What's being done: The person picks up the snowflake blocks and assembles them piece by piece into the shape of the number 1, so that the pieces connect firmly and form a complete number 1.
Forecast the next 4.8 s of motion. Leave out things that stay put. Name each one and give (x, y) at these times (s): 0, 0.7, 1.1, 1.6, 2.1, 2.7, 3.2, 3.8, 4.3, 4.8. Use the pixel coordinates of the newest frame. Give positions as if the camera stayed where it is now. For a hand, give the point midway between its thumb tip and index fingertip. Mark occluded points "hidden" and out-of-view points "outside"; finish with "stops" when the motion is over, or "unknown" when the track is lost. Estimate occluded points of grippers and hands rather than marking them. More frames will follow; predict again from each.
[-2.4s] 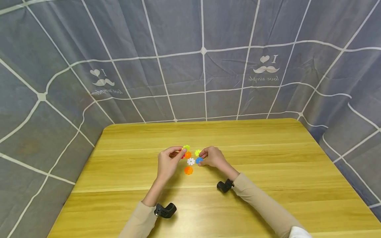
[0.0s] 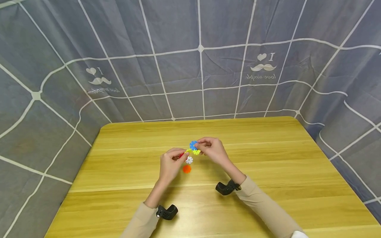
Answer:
blue snowflake block: (194, 145) (195, 147) (194, 148) (194, 146) (192, 147) (191, 149) (191, 150) (185, 150) stops
right hand: (193, 145) (194, 147) (195, 149) (194, 147) (193, 145) (193, 147) (192, 148) (193, 150) (189, 164) (184, 168)

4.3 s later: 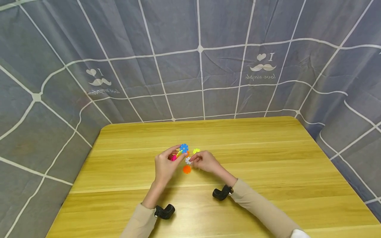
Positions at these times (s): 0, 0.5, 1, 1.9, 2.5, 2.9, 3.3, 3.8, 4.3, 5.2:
pink and yellow snowflake block assembly: (176, 156) (176, 156) (176, 157) (176, 157) (178, 159) (181, 160) (182, 160) (182, 160) (183, 158) (184, 157)
blue snowflake block: (184, 148) (184, 148) (185, 149) (184, 149) (187, 151) (189, 153) (190, 153) (191, 153) stops
orange snowflake block: (187, 170) (186, 170) (187, 170) (193, 160) (197, 151) (198, 145) (197, 147) (196, 148) (197, 147) (199, 145)
left hand: (182, 150) (182, 150) (183, 151) (182, 151) (185, 153) (188, 155) (189, 155) (190, 156) (191, 155) (192, 153)
right hand: (189, 164) (184, 169) (184, 171) (191, 159) (195, 149) (197, 144) (197, 145) stops

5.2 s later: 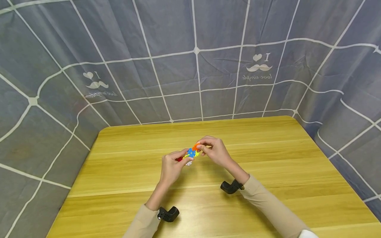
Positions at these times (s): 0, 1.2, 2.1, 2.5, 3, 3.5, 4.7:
pink and yellow snowflake block assembly: (182, 158) (184, 159) (181, 157) (181, 158) (180, 158) (177, 158) (170, 156)
blue snowflake block: (191, 153) (194, 154) (190, 152) (191, 152) (188, 152) (186, 155) (176, 152)
orange snowflake block: (196, 146) (198, 148) (196, 147) (196, 146) (194, 148) (191, 150) (183, 149)
left hand: (189, 154) (192, 155) (189, 153) (190, 153) (191, 151) (188, 151) (180, 150)

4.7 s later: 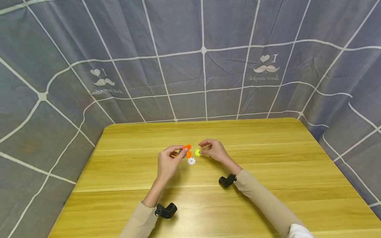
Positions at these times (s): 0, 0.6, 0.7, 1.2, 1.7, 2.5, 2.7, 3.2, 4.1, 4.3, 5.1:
pink and yellow snowflake block assembly: (175, 155) hidden hidden hidden hidden hidden hidden (179, 160) (164, 172) (163, 173) hidden
blue snowflake block: (181, 151) (184, 156) (183, 156) (183, 157) (184, 160) (186, 159) (187, 160) hidden hidden hidden hidden
yellow snowflake block: (198, 153) (198, 152) (199, 152) (200, 153) (201, 147) (198, 145) (198, 147) (197, 148) (197, 148) (197, 149) (196, 146)

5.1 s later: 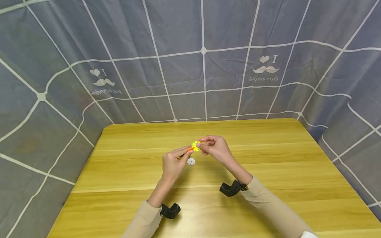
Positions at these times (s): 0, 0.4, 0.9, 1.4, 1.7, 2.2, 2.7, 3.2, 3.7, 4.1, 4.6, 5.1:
orange snowflake block: (190, 151) (188, 151) (187, 152) (186, 152) (184, 152) (182, 153) (182, 153) (182, 154) (182, 155) (182, 156) stops
yellow snowflake block: (196, 146) (194, 147) (193, 148) (192, 147) (189, 148) (187, 149) (187, 149) (188, 149) (188, 150) (188, 151) (190, 152) (191, 153)
white snowflake block: (191, 161) (191, 161) (191, 161) (191, 161) (191, 161) (191, 161) (191, 161) (193, 160) (197, 155) (198, 149) stops
right hand: (195, 144) (194, 144) (195, 146) (194, 144) (193, 154) (190, 161) (189, 163) (192, 160) (196, 153) (197, 147) (196, 144) (196, 144)

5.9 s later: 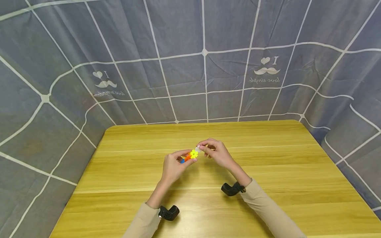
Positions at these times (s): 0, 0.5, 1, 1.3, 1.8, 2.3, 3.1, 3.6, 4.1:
blue snowflake block: (182, 161) (184, 161) (184, 160) (185, 159) (185, 159) (183, 159) (181, 161) (174, 161) (173, 162)
orange snowflake block: (188, 157) (190, 157) (191, 157) (192, 157) (191, 155) (188, 156) (186, 158) (180, 159) (178, 159)
yellow snowflake block: (194, 154) (196, 153) (197, 154) (198, 154) (197, 152) (195, 152) (192, 154) (185, 155) (184, 155)
white snowflake block: (198, 149) (199, 148) (201, 150) (202, 149) (202, 147) (199, 147) (197, 149) (190, 150) (188, 150)
left hand: (192, 156) (194, 155) (195, 156) (196, 155) (196, 154) (194, 153) (193, 154) (186, 155) (184, 155)
right hand: (197, 147) (198, 147) (199, 149) (199, 148) (200, 147) (199, 146) (198, 146) (194, 150) (189, 153)

